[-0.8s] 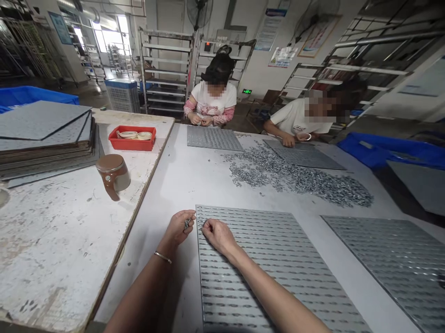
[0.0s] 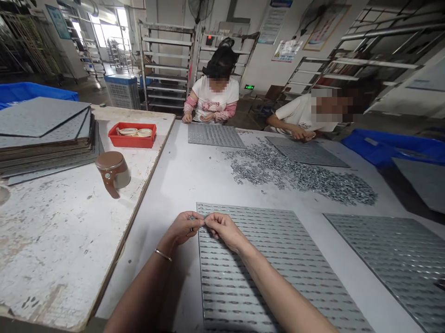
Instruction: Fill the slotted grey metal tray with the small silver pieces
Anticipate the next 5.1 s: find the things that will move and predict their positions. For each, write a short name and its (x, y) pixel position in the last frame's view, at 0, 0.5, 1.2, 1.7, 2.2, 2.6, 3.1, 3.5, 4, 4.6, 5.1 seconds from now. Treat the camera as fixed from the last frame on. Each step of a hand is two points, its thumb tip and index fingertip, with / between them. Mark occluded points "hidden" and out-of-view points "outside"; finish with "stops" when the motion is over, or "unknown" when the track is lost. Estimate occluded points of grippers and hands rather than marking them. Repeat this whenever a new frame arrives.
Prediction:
handful of small silver pieces: (191, 228) (178, 215) (185, 221) (191, 240) (179, 227) (182, 229) (193, 240) (195, 240) (183, 231) (185, 235) (191, 242)
small silver piece: (204, 218) (203, 235) hidden hidden hidden hidden hidden hidden hidden hidden hidden
small silver piece: hidden hidden (194, 220) (201, 225) (201, 240) (202, 237) hidden hidden hidden hidden hidden
left hand: (205, 222)/(201, 219) (178, 204)/(181, 204) (190, 208)/(188, 208) (202, 227)/(197, 231) (186, 215)/(185, 215) (187, 213)/(192, 219) (199, 219)/(201, 237) (201, 223)/(202, 236) (192, 220)/(188, 216) (196, 222)/(193, 221) (203, 229)/(199, 234)
right hand: (204, 220)/(207, 225) (206, 235)/(206, 240) (198, 220)/(198, 226) (202, 226)/(201, 229) (206, 239)/(206, 247) (204, 236)/(203, 235) (200, 229)/(194, 229) (201, 229)/(200, 235) (208, 240)/(209, 249) (206, 241)/(206, 248) (206, 233)/(203, 230)

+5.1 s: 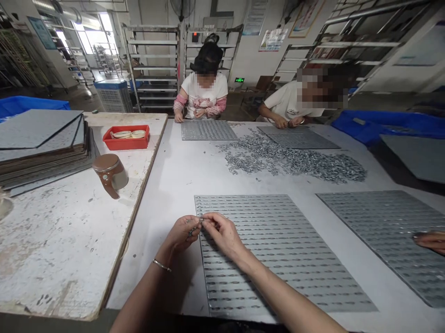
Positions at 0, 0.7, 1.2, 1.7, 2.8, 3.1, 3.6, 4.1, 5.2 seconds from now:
handful of small silver pieces: (191, 232) (181, 220) (186, 223) (193, 234) (188, 227) (189, 227) (194, 233) (195, 236) (202, 238)
small silver piece: (201, 219) (206, 231) (205, 241) hidden hidden hidden hidden hidden hidden
small silver piece: hidden hidden hidden (202, 221) (207, 246) (207, 245) hidden hidden hidden
left hand: (201, 219)/(198, 225) (186, 209)/(187, 210) (192, 211)/(195, 209) (202, 218)/(198, 225) (194, 216)/(195, 216) (194, 212)/(198, 216) (201, 214)/(206, 228) (207, 226)/(203, 231) (205, 214)/(215, 233)
right hand: (205, 222)/(202, 221) (210, 233)/(206, 234) (208, 238)/(207, 242) (204, 223)/(202, 223) (210, 244)/(209, 249) (208, 243)/(208, 243) (201, 227)/(198, 232) (209, 239)/(211, 241) (212, 238)/(205, 236)

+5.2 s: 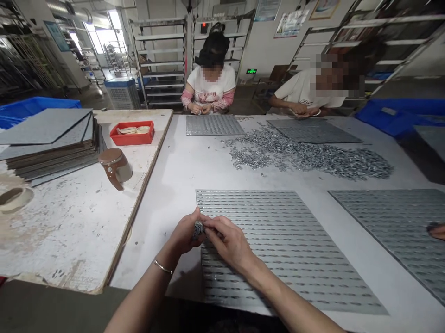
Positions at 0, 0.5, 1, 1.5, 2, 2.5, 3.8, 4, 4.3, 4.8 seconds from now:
handful of small silver pieces: (198, 228) (204, 257) (183, 261) (198, 268) (201, 273) (202, 290) (192, 273) (194, 277) hidden hidden
small silver piece: hidden hidden hidden hidden hidden hidden (205, 269) (206, 273) (213, 271) (209, 260)
left hand: (202, 206)/(212, 225) (204, 236)/(211, 246) (187, 241)/(188, 239) (198, 250)/(206, 251) (207, 264)/(211, 269) (220, 293)/(210, 299) (203, 265)/(200, 272) (206, 273)/(200, 280) (199, 264)/(199, 275) (190, 263)/(190, 267)
right hand: (209, 229)/(202, 227) (215, 245)/(218, 255) (207, 245)/(207, 251) (208, 255)/(200, 256) (213, 263)/(214, 270) (220, 298)/(220, 300) (208, 272)/(207, 274) (209, 280)/(206, 278) (215, 268)/(218, 277) (211, 259)/(212, 263)

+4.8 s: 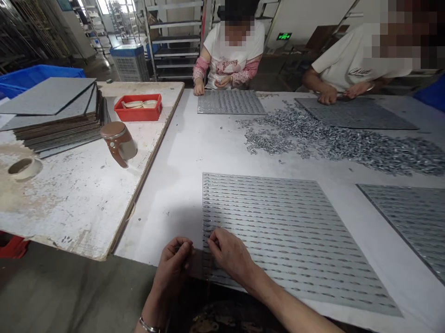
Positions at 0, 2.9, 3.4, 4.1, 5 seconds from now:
handful of small silver pieces: hidden (201, 274) (197, 273) (192, 272) (185, 271)
small silver piece: hidden (213, 270) (224, 252) (208, 250) hidden
left hand: (190, 243)/(190, 245) (215, 270)/(213, 279) unknown
right hand: (212, 239)/(212, 243) (217, 269)/(215, 269) (227, 252)/(219, 252) (213, 251)/(209, 254) (217, 257)/(218, 267)

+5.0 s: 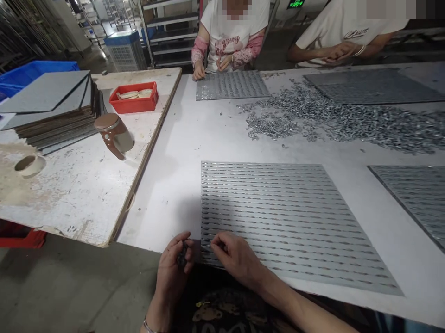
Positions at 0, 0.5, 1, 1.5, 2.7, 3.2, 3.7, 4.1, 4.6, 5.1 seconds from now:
handful of small silver pieces: (182, 255) (189, 255) (196, 254) (192, 255) (186, 264) (190, 263) hidden hidden hidden hidden
left hand: (187, 240)/(189, 235) (192, 244)/(194, 249) (205, 254)/(201, 254) (205, 252)/(199, 260) (189, 247)/(193, 244) (197, 255)/(200, 244) (204, 253)/(213, 256) (208, 266)/(207, 277) (200, 265)/(200, 277) (192, 251)/(195, 261)
right hand: (214, 242)/(215, 251) (210, 244)/(211, 248) (210, 255)/(205, 255) (210, 257)/(208, 260) (217, 252)/(213, 256) (216, 256)/(206, 251) (216, 258)/(209, 262) (217, 272)/(208, 271) (217, 260)/(216, 268) (210, 255)/(207, 254)

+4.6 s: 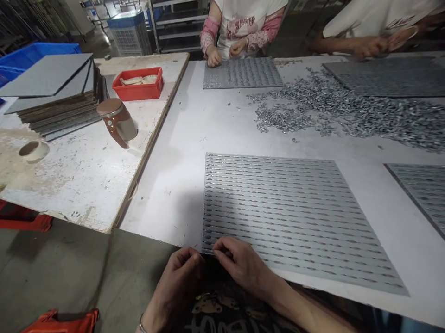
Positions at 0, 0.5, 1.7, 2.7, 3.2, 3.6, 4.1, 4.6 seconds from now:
handful of small silver pieces: hidden hidden (188, 149) (199, 155) (198, 153) (192, 149) (194, 151) (195, 153)
small silver piece: hidden hidden hidden (214, 147) (216, 147) (222, 149) (218, 157) hidden
left hand: (200, 254)/(200, 266) (193, 241)/(195, 251) (192, 140)/(192, 139) (205, 143)/(205, 145) (201, 139)/(204, 143) (194, 139)/(196, 138) (197, 138)/(199, 142) (201, 142)/(202, 141)
right hand: (217, 250)/(216, 257) (211, 245)/(207, 244) (221, 148)/(219, 152) (217, 145)/(214, 146) (216, 141)/(219, 148) (224, 148)/(225, 154) (223, 163)/(219, 163) (225, 159)/(222, 164)

